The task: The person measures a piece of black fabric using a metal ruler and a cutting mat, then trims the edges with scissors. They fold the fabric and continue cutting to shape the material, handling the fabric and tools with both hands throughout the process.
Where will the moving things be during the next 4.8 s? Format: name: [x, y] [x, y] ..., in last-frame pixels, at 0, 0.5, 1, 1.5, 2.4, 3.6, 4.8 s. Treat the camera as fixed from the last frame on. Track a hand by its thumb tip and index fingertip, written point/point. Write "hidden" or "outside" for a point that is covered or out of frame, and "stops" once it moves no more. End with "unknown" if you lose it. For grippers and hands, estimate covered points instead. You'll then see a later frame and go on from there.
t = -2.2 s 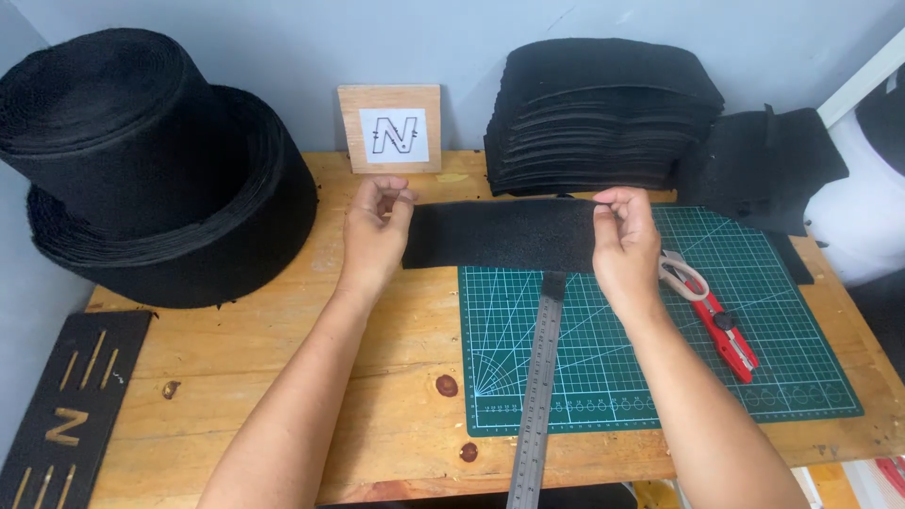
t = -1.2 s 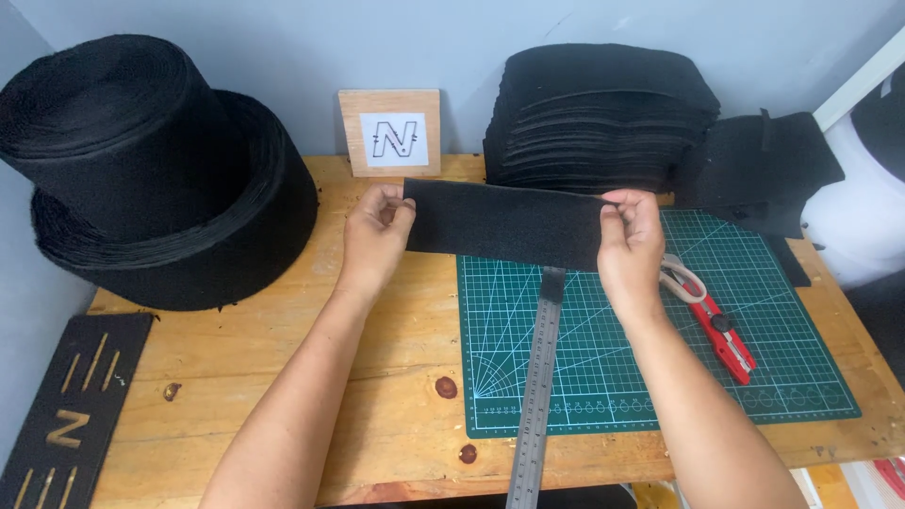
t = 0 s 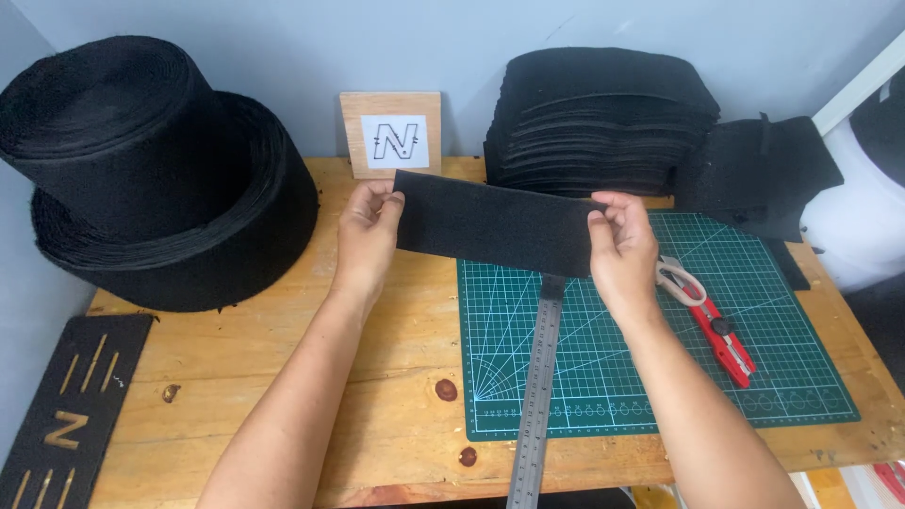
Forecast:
black fabric strip: [495, 225] [495, 224] [495, 224] [494, 224] [494, 227] [498, 323] [491, 324]
left hand: [399, 196]/[400, 186] [399, 196]/[401, 187] [403, 197]/[405, 189] [401, 198]/[402, 191] [399, 194]/[401, 190] [473, 236]/[469, 225] [464, 236]/[470, 226]
right hand: [599, 216]/[597, 196] [598, 214]/[596, 197] [600, 217]/[596, 204] [597, 219]/[590, 198] [596, 220]/[593, 188] [533, 248]/[527, 244] [530, 246]/[532, 242]

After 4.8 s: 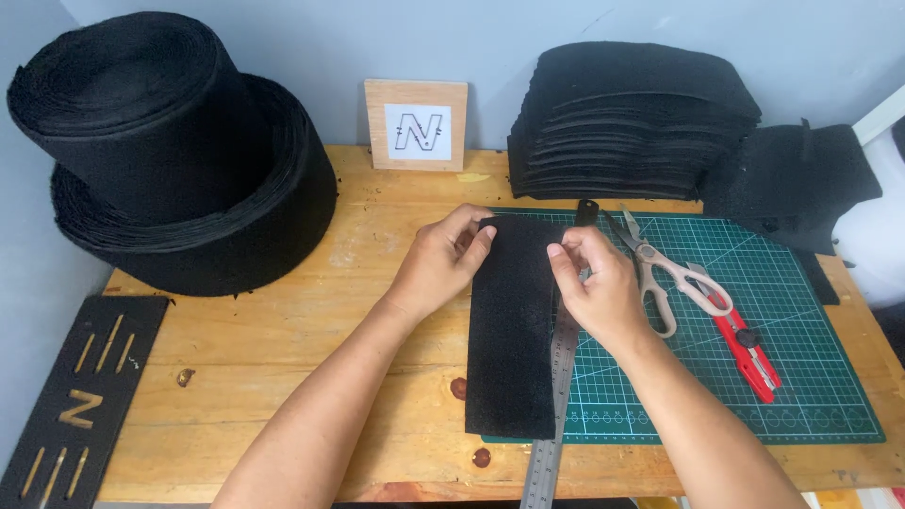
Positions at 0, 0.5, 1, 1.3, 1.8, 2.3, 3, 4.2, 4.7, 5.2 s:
black fabric strip: [511, 325] [511, 325] [512, 325] [512, 326] [517, 321] [509, 321] [524, 256] [511, 322] [515, 345] [498, 321]
left hand: [486, 234]/[493, 224] [488, 235]/[493, 227] [486, 234]/[491, 227] [486, 233]/[492, 220] [484, 228]/[486, 218] [506, 235]/[496, 226] [515, 235]/[517, 225] [508, 268]/[506, 276] [491, 265]/[496, 287] [464, 247]/[488, 248]
right hand: [555, 248]/[557, 244] [557, 246]/[560, 234] [559, 246]/[561, 231] [559, 246]/[561, 237] [565, 243]/[568, 229] [566, 243]/[574, 234] [558, 251]/[585, 215] [550, 273]/[547, 261] [544, 289]/[553, 265] [512, 333]/[510, 306]

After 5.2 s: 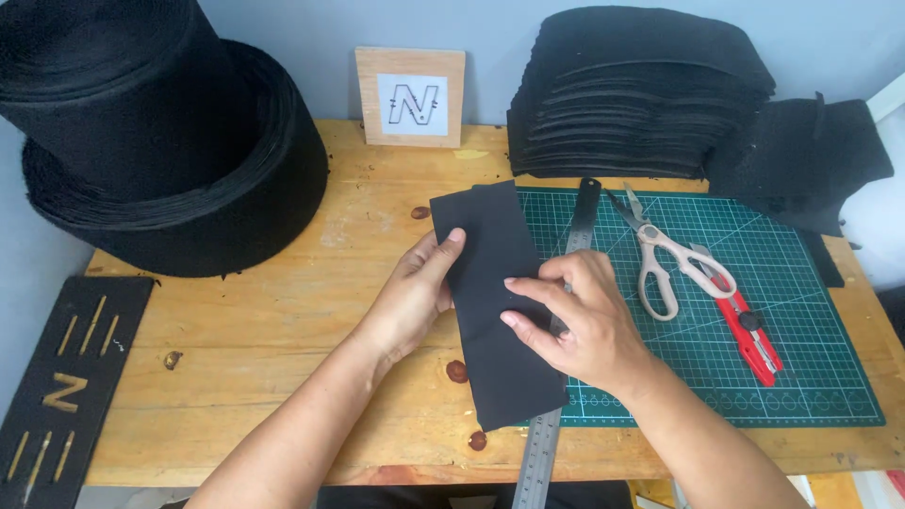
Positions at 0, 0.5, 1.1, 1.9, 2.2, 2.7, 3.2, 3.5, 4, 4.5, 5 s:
black fabric strip: [496, 303] [507, 313] [502, 307] [506, 318] [509, 330] [500, 325] [503, 281] [509, 260] [506, 252] [532, 251] [506, 244]
left hand: [462, 226]/[487, 227] [489, 251]/[494, 240] [486, 248]/[493, 241] [492, 254]/[499, 247] [501, 264]/[505, 262] [493, 246]/[500, 269] [456, 222]/[466, 217] [433, 228]/[440, 214] [447, 230]/[439, 237] [420, 228]/[425, 222] [413, 221]/[423, 222]
right hand: [511, 315]/[509, 287] [520, 304]/[515, 302] [519, 312]/[516, 297] [528, 293]/[526, 277] [535, 285]/[523, 245] [522, 310]/[547, 243] [532, 287]/[536, 260] [546, 275]/[553, 260] [602, 246]/[575, 247] [625, 228]/[632, 202] [572, 252]/[588, 214]

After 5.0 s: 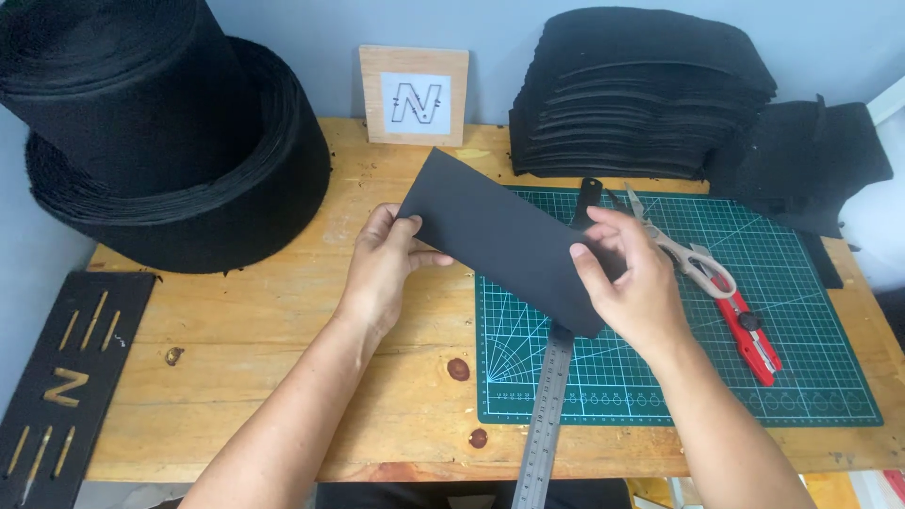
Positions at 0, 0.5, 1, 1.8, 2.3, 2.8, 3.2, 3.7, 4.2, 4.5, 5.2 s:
black fabric strip: [506, 243] [519, 228] [500, 231] [512, 217] [515, 215] [516, 210] [506, 238] [467, 361] [467, 369] [468, 343] [468, 332]
left hand: [414, 219]/[424, 220] [410, 204]/[419, 217] [398, 196]/[417, 199] [399, 207]/[407, 170] [395, 212]/[400, 178] [396, 216]/[404, 184] [420, 213]/[405, 175] [517, 295]/[499, 261] [520, 282]/[513, 288] [499, 247]/[491, 257] [480, 235]/[481, 244]
right hand: [572, 251]/[588, 213] [614, 234]/[636, 187] [600, 239]/[626, 198] [620, 246]/[618, 199] [624, 259]/[635, 187] [631, 247]/[647, 186] [615, 255]/[616, 203] [568, 295]/[546, 254] [540, 297]/[540, 232] [553, 278]/[569, 252] [522, 306]/[518, 263]

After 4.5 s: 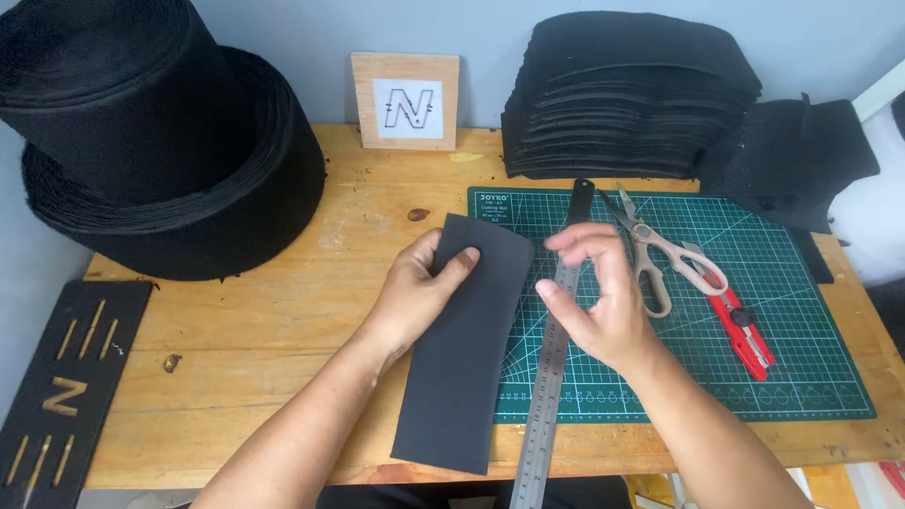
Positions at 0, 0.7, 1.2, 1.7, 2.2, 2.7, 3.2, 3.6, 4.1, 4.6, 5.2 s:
black fabric strip: [462, 344] [463, 332] [492, 322] [499, 315] [458, 233] [505, 227] [509, 233] [508, 239] [508, 238] [510, 224] [526, 272]
left hand: [491, 249]/[483, 258] [472, 237]/[473, 246] [429, 226]/[457, 248] [459, 225]/[475, 249] [367, 190]/[396, 185] [404, 203]/[414, 210] [392, 207]/[406, 211] [385, 213]/[398, 207] [388, 219]/[397, 214] [387, 220]/[400, 212] [451, 250]/[456, 253]
right hand: [545, 277]/[560, 252] [515, 306]/[510, 264] [522, 298]/[509, 258] [535, 286]/[522, 248] [542, 283]/[545, 216] [591, 238]/[607, 206] [612, 225]/[614, 206] [626, 221]/[608, 218] [635, 221]/[621, 218] [630, 221]/[619, 215] [601, 258]/[594, 265]

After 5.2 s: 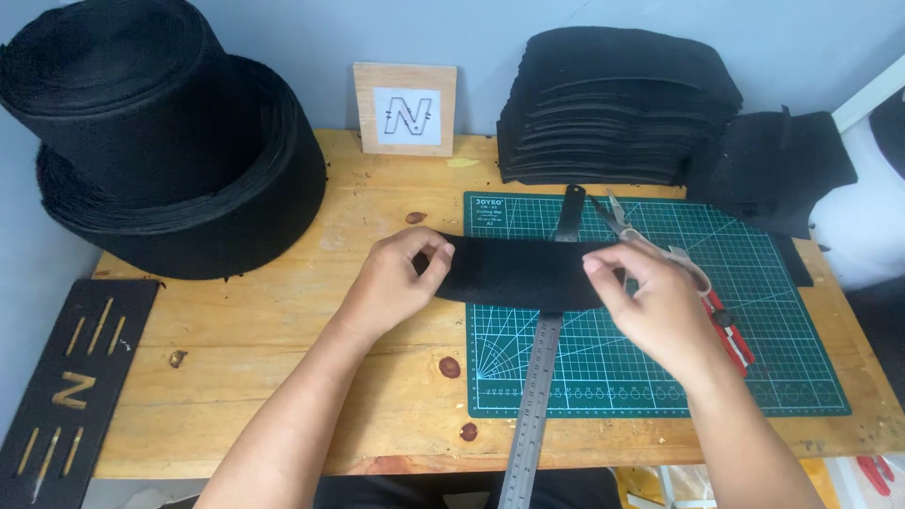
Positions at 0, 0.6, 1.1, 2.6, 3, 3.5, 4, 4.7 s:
black fabric strip: [519, 273] [517, 304] [510, 304] stops
green cutting mat: [648, 303] [648, 303] [648, 303] [648, 303] [631, 308] [633, 310] [630, 311] [618, 310]
left hand: [447, 251]/[451, 254] [507, 322]/[508, 287] [517, 346]/[513, 274] [516, 345]/[518, 275] [511, 344]/[511, 274] [512, 342]/[509, 272] [510, 345]/[507, 275] [523, 341]/[515, 272]
right hand: [589, 260]/[582, 267] [582, 417]/[562, 362] [533, 411]/[525, 391] [784, 364]/[793, 341] [780, 325]/[814, 316] [781, 318]/[816, 313] [774, 315]/[802, 302] [760, 316]/[779, 307]

